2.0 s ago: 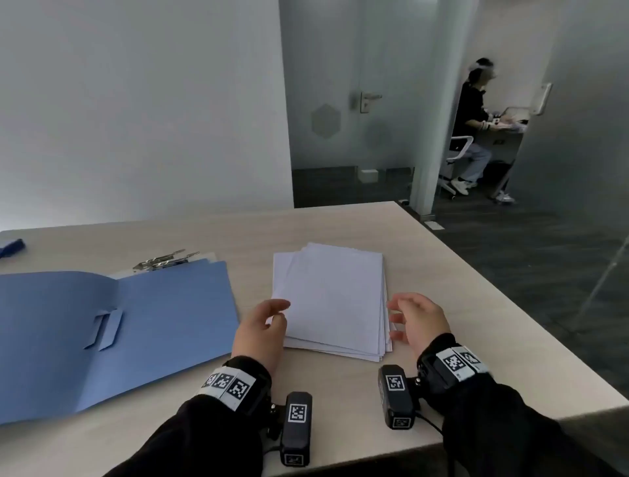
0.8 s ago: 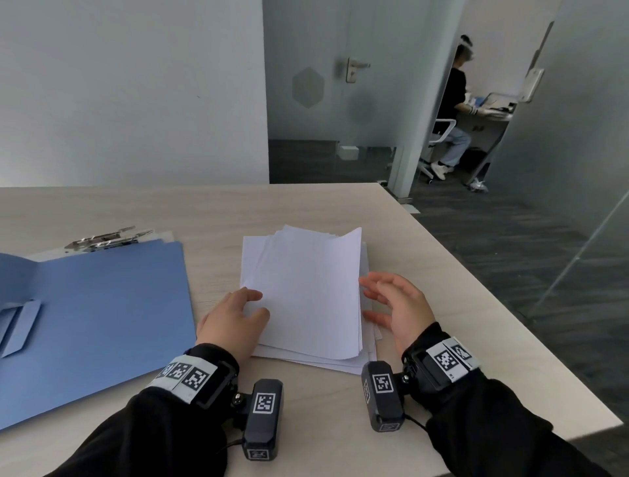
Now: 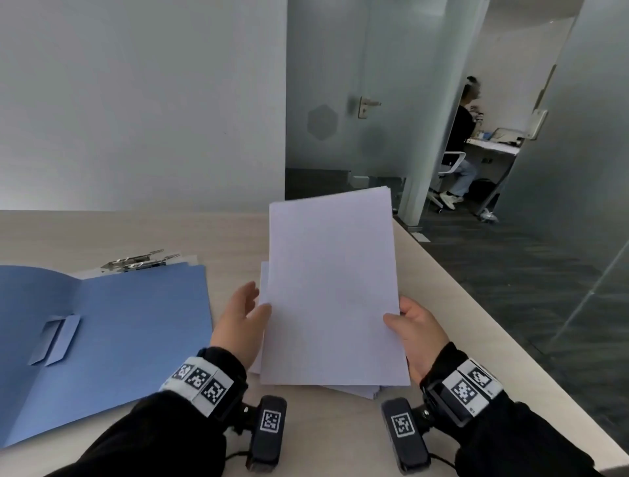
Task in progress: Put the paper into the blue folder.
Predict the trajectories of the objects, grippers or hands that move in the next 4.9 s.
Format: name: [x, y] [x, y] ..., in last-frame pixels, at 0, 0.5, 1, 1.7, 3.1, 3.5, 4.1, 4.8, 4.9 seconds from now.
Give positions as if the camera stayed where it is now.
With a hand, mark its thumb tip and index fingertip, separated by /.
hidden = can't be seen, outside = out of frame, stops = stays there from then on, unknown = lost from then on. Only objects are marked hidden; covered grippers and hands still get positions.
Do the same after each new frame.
white paper sheets (first batch): [334, 290] [342, 269] [311, 269] [154, 317] hidden hidden hidden hidden hidden
blue folder: [74, 344] [74, 344] [74, 344] [74, 344] [157, 323] [139, 334] [197, 304] [222, 304] [220, 308]
left hand: [266, 302]/[256, 280] [283, 286]/[294, 274] [250, 305]/[262, 299] outside [51, 380]/[58, 350] [28, 403]/[28, 347] [108, 362]/[101, 314] [96, 303]/[92, 285] [100, 309]/[106, 310]
right hand: [385, 322]/[370, 306] [388, 314]/[377, 296] [362, 317]/[349, 302] [211, 324]/[199, 320] unknown

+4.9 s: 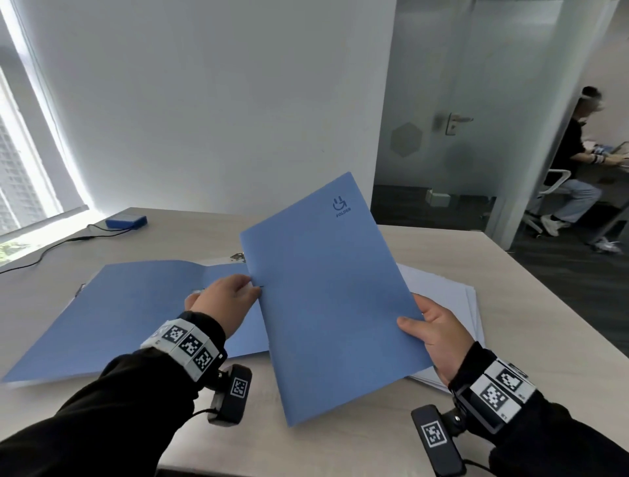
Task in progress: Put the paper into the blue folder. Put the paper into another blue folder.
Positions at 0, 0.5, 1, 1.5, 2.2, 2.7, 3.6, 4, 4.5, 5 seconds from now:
blue folder: [330, 299] [323, 306] [305, 307] [342, 251] [335, 254] stops
left hand: [256, 283]/[255, 285] [258, 299]/[269, 299] [256, 300]/[262, 291] [267, 306]/[277, 306] [297, 313]/[305, 312] [370, 321]/[382, 307] [387, 330]/[378, 310] [387, 330]/[382, 313] stops
right hand: [398, 322]/[383, 298] [387, 326]/[372, 303] [392, 325]/[378, 316] [385, 279]/[376, 267] [399, 279]/[393, 280] [509, 338]/[499, 336] [502, 340]/[491, 334] [503, 339]/[491, 336] [508, 339]/[496, 336] [503, 340]/[493, 341]

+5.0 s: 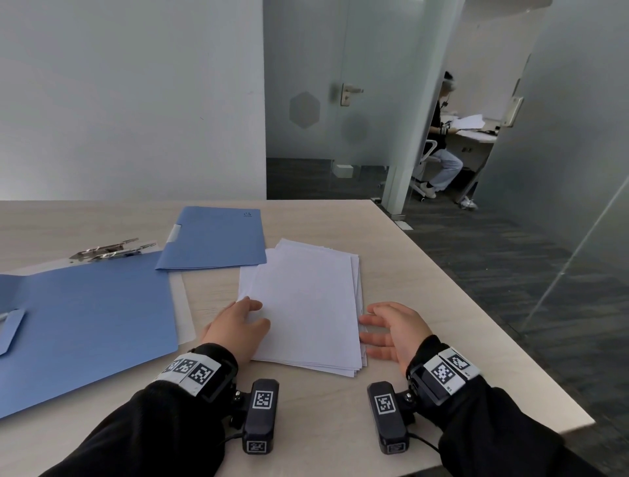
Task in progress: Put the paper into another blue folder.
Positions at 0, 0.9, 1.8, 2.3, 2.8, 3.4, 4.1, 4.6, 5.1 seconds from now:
white paper sheets (second batch): [309, 305] [307, 303] [306, 299] [343, 304] [352, 238] [358, 250] [349, 268] [170, 286] [100, 304]
left hand: [263, 317]/[262, 301] [263, 316]/[261, 301] [262, 316]/[261, 299] [254, 309]/[252, 290] [278, 245]/[288, 243] [289, 261]/[298, 252] [283, 283]/[296, 279] [97, 316]/[112, 308] outside
right hand: [373, 307]/[365, 309] [364, 302]/[360, 299] [353, 294]/[344, 298] [393, 326]/[381, 317] [399, 289]/[392, 273] [397, 281]/[389, 275] [378, 294]/[372, 291] [232, 303]/[216, 303] [143, 308]/[138, 315]

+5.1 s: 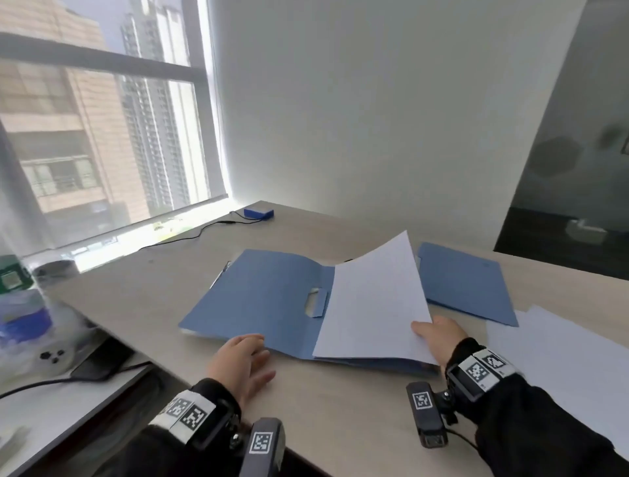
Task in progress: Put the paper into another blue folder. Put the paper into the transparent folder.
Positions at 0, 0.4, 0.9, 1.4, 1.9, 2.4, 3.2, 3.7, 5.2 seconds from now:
white paper sheets (second batch): [374, 307] [361, 309] [369, 324] [401, 359] hidden hidden hidden hidden hidden
blue folder: [305, 305] [296, 305] [346, 291] [367, 318] [368, 297] [425, 315] [454, 343] [434, 344] [463, 282]
left hand: [260, 344]/[266, 339] [247, 351]/[248, 333] [319, 314]/[320, 317] [326, 340]/[315, 302] [318, 337]/[311, 292] [347, 312]/[351, 296] [385, 319]/[384, 333] [388, 325]/[391, 314] [424, 335]/[437, 339]
right hand: [410, 325]/[407, 329] [397, 328]/[395, 330] [396, 328]/[392, 330] [413, 328]/[401, 325] [431, 333]/[423, 323] [508, 358]/[493, 334] [571, 381]/[547, 352] [540, 383]/[517, 361] [614, 355]/[604, 355]

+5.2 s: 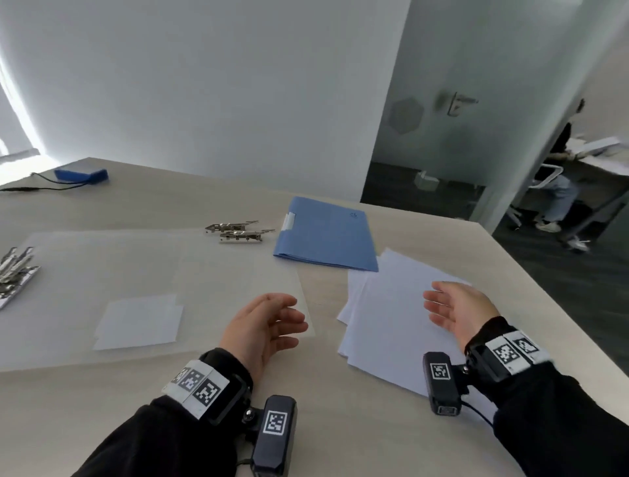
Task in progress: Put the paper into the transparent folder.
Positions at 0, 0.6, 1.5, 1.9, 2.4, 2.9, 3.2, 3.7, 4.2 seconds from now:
white paper sheets (third batch): [413, 320] [413, 320] [441, 333] [457, 340] [470, 358] [463, 371] [475, 343] [467, 367] [470, 357]
left hand: [281, 301]/[295, 303] [378, 338]/[395, 329] [379, 316]/[384, 310] [389, 345]/[402, 337] [417, 355]/[422, 333] [400, 355]/[407, 332] [409, 353]/[415, 330] [404, 343]/[400, 344] [389, 343]/[384, 311]
right hand: [437, 284]/[430, 285] [520, 358]/[507, 356] [529, 365]/[515, 361] [550, 375]/[540, 369] [551, 388]/[536, 393] [535, 389]/[528, 397] [535, 378]/[528, 379] [527, 389]/[516, 381] [530, 393]/[522, 386]

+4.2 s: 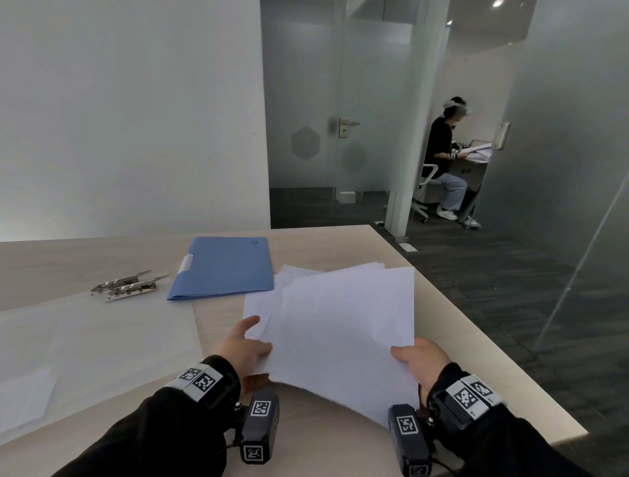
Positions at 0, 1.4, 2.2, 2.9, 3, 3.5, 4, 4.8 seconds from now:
white paper sheets (third batch): [342, 339] [338, 341] [367, 329] [336, 288] [338, 300] [334, 310] [231, 307] [31, 348]
left hand: [271, 349]/[266, 322] [289, 331]/[273, 347] [264, 327]/[256, 310] [273, 296]/[280, 290] [270, 311]/[282, 301] [269, 327]/[280, 325] [95, 358]/[110, 353] outside
right hand: [389, 354]/[385, 350] [389, 352]/[382, 345] [409, 337]/[401, 333] [376, 315]/[371, 302] [368, 324]/[364, 312] [364, 330]/[356, 325] [274, 339]/[263, 333] [90, 364]/[75, 363]

